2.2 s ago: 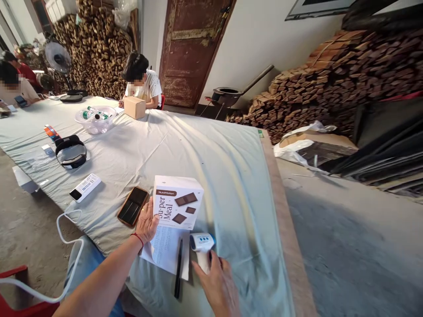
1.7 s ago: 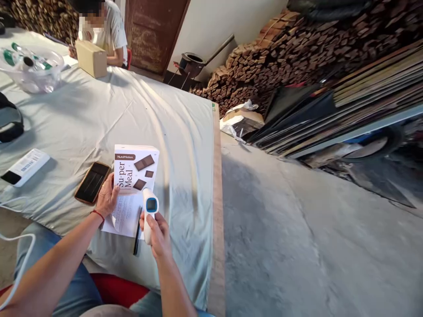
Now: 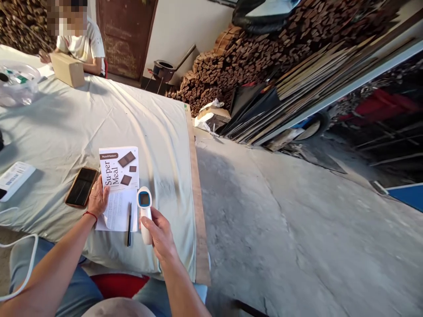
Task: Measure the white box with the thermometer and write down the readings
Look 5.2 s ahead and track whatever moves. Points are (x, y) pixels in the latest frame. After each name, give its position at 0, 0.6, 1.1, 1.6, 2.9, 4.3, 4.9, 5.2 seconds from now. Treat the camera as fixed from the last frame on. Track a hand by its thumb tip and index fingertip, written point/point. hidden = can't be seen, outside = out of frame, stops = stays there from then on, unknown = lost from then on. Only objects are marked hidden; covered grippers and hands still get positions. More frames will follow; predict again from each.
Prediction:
white and blue infrared thermometer: (145, 209) (152, 203) (153, 207) stops
black pen: (130, 224) (130, 224) (130, 224) (138, 228) stops
left hand: (108, 187)/(104, 176) (110, 188)/(105, 176) (110, 188)/(105, 175) (111, 188)/(106, 175) (110, 198)/(107, 182) stops
right hand: (140, 217)/(138, 212) (152, 211)/(157, 200) (131, 222)/(131, 212) (140, 224)/(132, 213) (124, 219)/(125, 220) stops

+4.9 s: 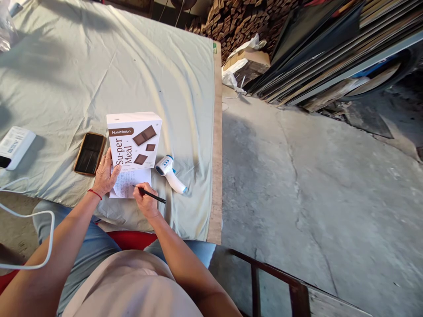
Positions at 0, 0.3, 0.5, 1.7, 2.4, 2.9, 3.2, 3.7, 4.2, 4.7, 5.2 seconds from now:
white and blue infrared thermometer: (170, 174) (170, 174) (170, 174) (176, 181) (142, 173) (140, 173) (143, 172) (174, 174) (168, 173) (171, 182) (171, 182)
black pen: (151, 195) (151, 195) (152, 195) (141, 207) (141, 207) (141, 207) (141, 207) (141, 207) (141, 207) (147, 201) (142, 199)
right hand: (135, 188)/(134, 190) (136, 187)/(134, 189) (137, 188)/(133, 189) (153, 168)/(152, 155) (135, 179)/(135, 183) (135, 177)/(135, 180) (138, 176)/(135, 180) (166, 180)/(161, 185) (157, 182)/(160, 176) (151, 199)/(144, 184) (134, 192)/(130, 192)

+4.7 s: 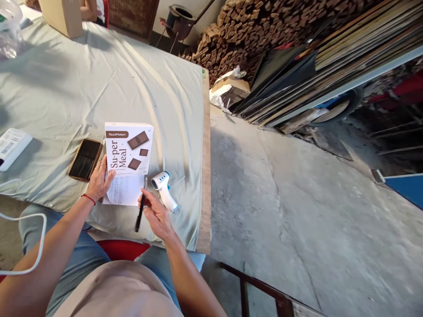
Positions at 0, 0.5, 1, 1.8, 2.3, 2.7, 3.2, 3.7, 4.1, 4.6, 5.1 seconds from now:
right hand: (145, 206)/(139, 191) (129, 198)/(125, 198) (130, 198)/(128, 198) stops

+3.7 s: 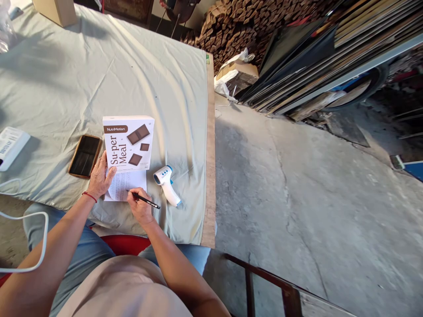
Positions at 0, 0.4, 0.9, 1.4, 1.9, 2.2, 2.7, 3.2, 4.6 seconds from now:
white and blue infrared thermometer: (167, 185) (167, 185) (167, 185) (167, 185) (167, 185) (167, 185) (167, 185) (164, 178) (138, 174)
right hand: (130, 192)/(128, 194) (130, 193)/(128, 194) (132, 192)/(130, 194) (132, 192)/(130, 194) (132, 192)/(131, 194) (133, 192)/(132, 194) (135, 192)/(132, 193) (158, 187)/(157, 176) (130, 177)/(131, 181)

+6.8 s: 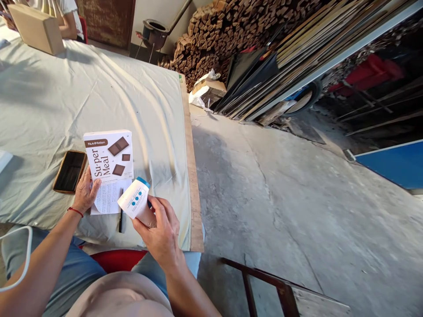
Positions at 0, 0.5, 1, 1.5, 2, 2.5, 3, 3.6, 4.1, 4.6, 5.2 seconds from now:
white and blue infrared thermometer: (137, 203) (138, 203) (144, 190) (149, 190) (151, 196) stops
black pen: (121, 216) (121, 216) (121, 216) (121, 216) (128, 218) (135, 219) (130, 211) (131, 212) stops
right hand: (139, 211)/(143, 196) (140, 212)/(144, 196) (143, 200)/(149, 190) (148, 197)/(153, 188) (129, 207)/(122, 195) (126, 211)/(122, 204) (120, 207)/(116, 208) stops

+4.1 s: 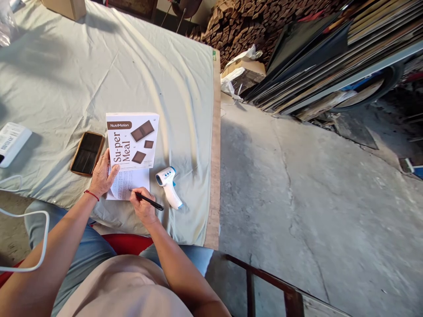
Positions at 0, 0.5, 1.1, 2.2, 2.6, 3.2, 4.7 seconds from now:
white and blue infrared thermometer: (169, 187) (169, 187) (169, 187) (169, 187) (169, 187) (166, 169) (178, 190)
black pen: (147, 200) (149, 200) (149, 200) (150, 201) (142, 199) (139, 196) (139, 196)
right hand: (134, 193)/(128, 193) (134, 193)/(128, 192) (135, 192)/(130, 194) (135, 193)/(130, 195) (150, 190)/(140, 182) (159, 175)/(159, 179) (172, 198)/(165, 201)

